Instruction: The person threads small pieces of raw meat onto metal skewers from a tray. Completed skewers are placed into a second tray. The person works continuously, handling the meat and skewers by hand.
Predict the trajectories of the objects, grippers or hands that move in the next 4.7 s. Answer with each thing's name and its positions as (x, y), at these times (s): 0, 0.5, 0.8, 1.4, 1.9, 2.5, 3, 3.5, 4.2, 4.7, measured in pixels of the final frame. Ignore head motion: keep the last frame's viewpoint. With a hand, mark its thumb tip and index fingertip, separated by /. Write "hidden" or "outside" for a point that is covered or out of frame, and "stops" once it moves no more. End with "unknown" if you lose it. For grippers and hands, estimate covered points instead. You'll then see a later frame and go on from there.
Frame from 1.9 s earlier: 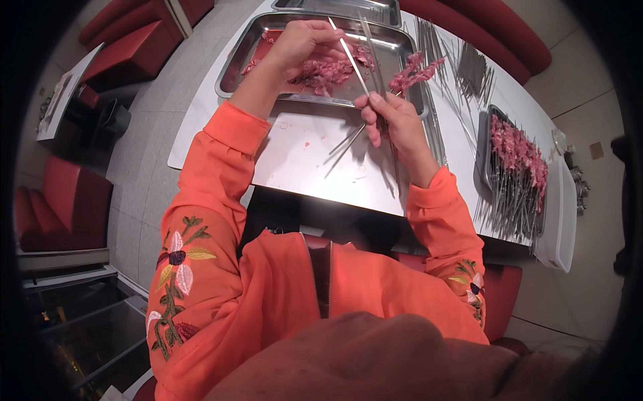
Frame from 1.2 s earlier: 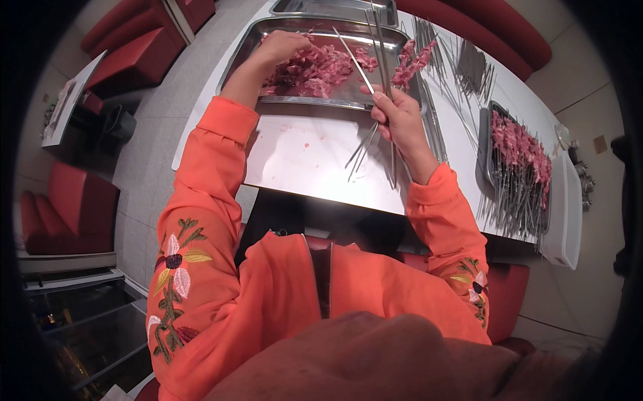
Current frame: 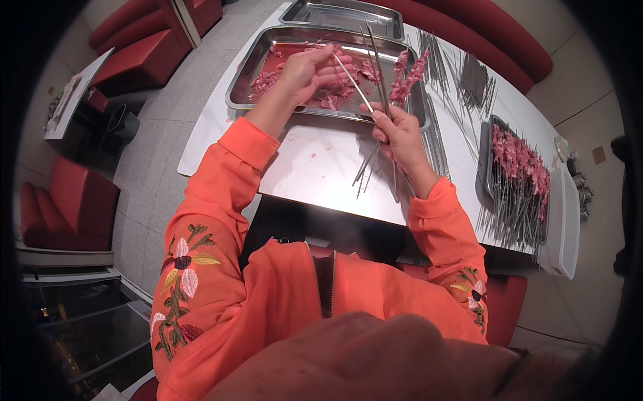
small raw meat piece: (329, 48) (327, 50) (337, 56) (362, 75) (357, 76) (348, 83) (353, 79) (350, 81) (351, 80) hidden
raw meat strip: hidden hidden hidden hidden (301, 56) (319, 43) (333, 51) (330, 51) (333, 55) (339, 63)
left hand: (326, 45)/(337, 50) (318, 41)/(328, 44) (325, 46)/(337, 49) (323, 66)/(309, 65) (307, 50)/(312, 54) (315, 44)/(324, 46) (326, 40)/(337, 47) (324, 43)/(334, 46) (325, 42)/(336, 47) (330, 48)/(341, 52)

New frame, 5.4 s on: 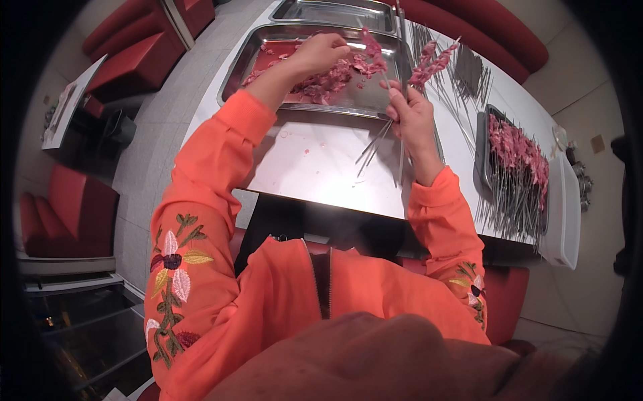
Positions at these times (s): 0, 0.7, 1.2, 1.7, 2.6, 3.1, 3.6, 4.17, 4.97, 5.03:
bunch of metal skewers: (401, 97) (405, 93) (382, 105) (378, 106) (380, 104) (380, 105) (382, 104) (368, 112) (386, 105) (387, 105)
raw meat strip: (372, 46) (371, 41) (333, 66) (328, 68) (334, 69) (338, 69) (343, 69) hidden hidden hidden
small raw meat piece: hidden (338, 41) (303, 34) (300, 41) (310, 34) (319, 41) (332, 52) hidden hidden hidden
left hand: (352, 49)/(350, 47) (336, 35)/(338, 36) (296, 27)/(306, 28) (297, 27)/(307, 27) (301, 23)/(311, 28) (317, 35)/(327, 37) (323, 34)/(338, 41) (343, 44)/(351, 50) (329, 82)/(330, 72) (327, 78)/(326, 66)
right hand: (393, 91)/(383, 84) (396, 88)/(383, 82) (372, 104)/(361, 101) (368, 108)/(357, 106) (368, 106)/(357, 102) (369, 106)/(358, 102) (374, 101)/(360, 95) (359, 111)/(345, 121) (378, 98)/(364, 100) (378, 99)/(364, 100)

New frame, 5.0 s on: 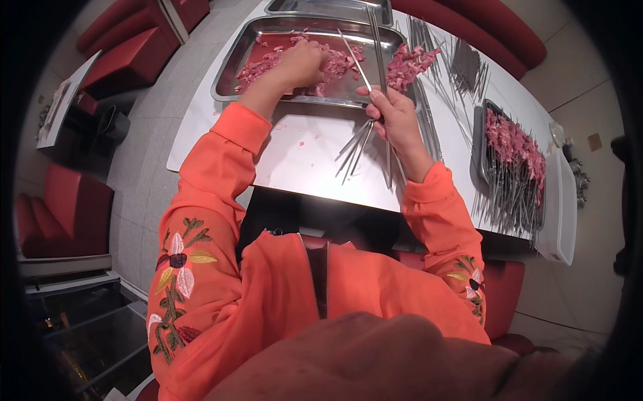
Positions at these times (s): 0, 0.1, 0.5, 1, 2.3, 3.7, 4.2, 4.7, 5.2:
bunch of metal skewers: (383, 98) (383, 98) (379, 101) (381, 99) (374, 103) (377, 101) (379, 101) (381, 100) (404, 91)
raw meat chunk: hidden hidden hidden hidden (320, 39) (327, 42) (337, 56) (348, 67) (385, 58)
left hand: (324, 74)/(326, 65) (322, 71)/(321, 59) (310, 34)/(313, 37) (321, 75)/(326, 67) (317, 37)/(326, 37) (313, 31)/(328, 34) (328, 42)/(343, 46) (342, 51)/(352, 59) (356, 55)/(359, 51)
right hand: (374, 91)/(360, 93) (375, 92)/(360, 93) (370, 95)/(355, 98) (372, 95)/(359, 97) (364, 103)/(352, 95) (366, 100)/(355, 93) (367, 99)/(355, 93) (368, 97)/(358, 94) (392, 81)/(385, 77)

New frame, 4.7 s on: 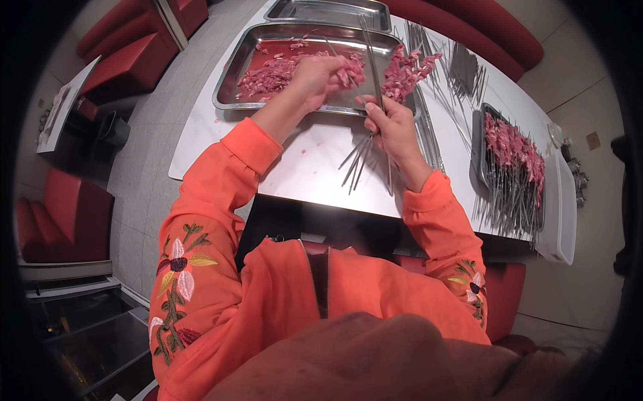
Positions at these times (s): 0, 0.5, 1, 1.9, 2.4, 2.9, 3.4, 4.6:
bunch of metal skewers: (381, 106) (403, 97) (389, 102) (378, 106) (381, 106) (394, 100) stops
raw meat chunk: (348, 74) (384, 65) (355, 70) (342, 78) (345, 77) (365, 68) (369, 67) (363, 67)
small raw meat piece: hidden hidden (323, 39) (307, 40) (327, 61) (358, 53) (363, 54) (358, 52)
left hand: (342, 58)/(352, 65) (355, 61)/(359, 57) (315, 27)/(326, 35) (300, 31)/(313, 31) (322, 44)/(334, 46) (327, 42)/(326, 48) (319, 67)/(313, 62) (301, 42)/(305, 47)
right hand: (368, 104)/(358, 101) (392, 88)/(385, 84) (377, 98)/(366, 93) (366, 106)/(354, 103) (367, 104)/(356, 101) (382, 96)/(372, 90) stops

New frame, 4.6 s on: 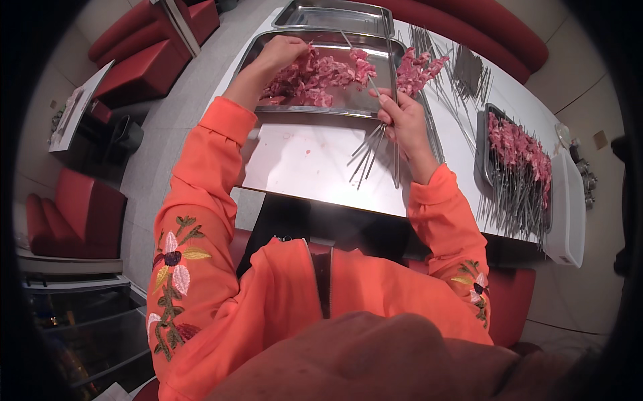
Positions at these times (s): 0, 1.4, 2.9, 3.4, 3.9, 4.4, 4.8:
bunch of metal skewers: (394, 101) hidden (385, 105) (382, 106) (386, 105) (367, 111) (379, 107)
raw meat chunk: (364, 70) hidden (349, 78) (347, 80) (350, 77) (348, 83) hidden
small raw meat piece: (358, 56) hidden (339, 65) (336, 67) (343, 63) hidden hidden
small raw meat piece: hidden (314, 51) (316, 41) (314, 41) (332, 54) (341, 63) hidden
left hand: (306, 48)/(310, 53) (308, 53)/(312, 53) (308, 37)/(318, 38) (307, 35)/(316, 37) (329, 47)/(337, 49) (335, 48)/(342, 54) (338, 49)/(345, 55)

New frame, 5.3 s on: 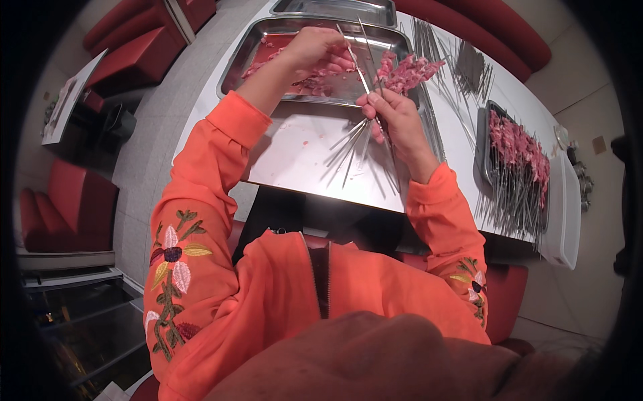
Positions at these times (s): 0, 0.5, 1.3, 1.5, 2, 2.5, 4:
bunch of metal skewers: (380, 99) (396, 94) (395, 91) (394, 91) (390, 94) (389, 95) (383, 98)
left hand: (345, 41)/(349, 47) (341, 54)/(332, 51) (340, 59)/(334, 52) (323, 39)/(325, 43) (294, 45)/(293, 38) (296, 47)/(293, 49) (329, 37)/(342, 42)
right hand: (374, 94)/(360, 100) (387, 88)/(377, 80) (386, 87)/(377, 80) (384, 87)/(373, 81) (381, 90)/(371, 85) (380, 92)/(369, 86) (370, 96)/(360, 90)

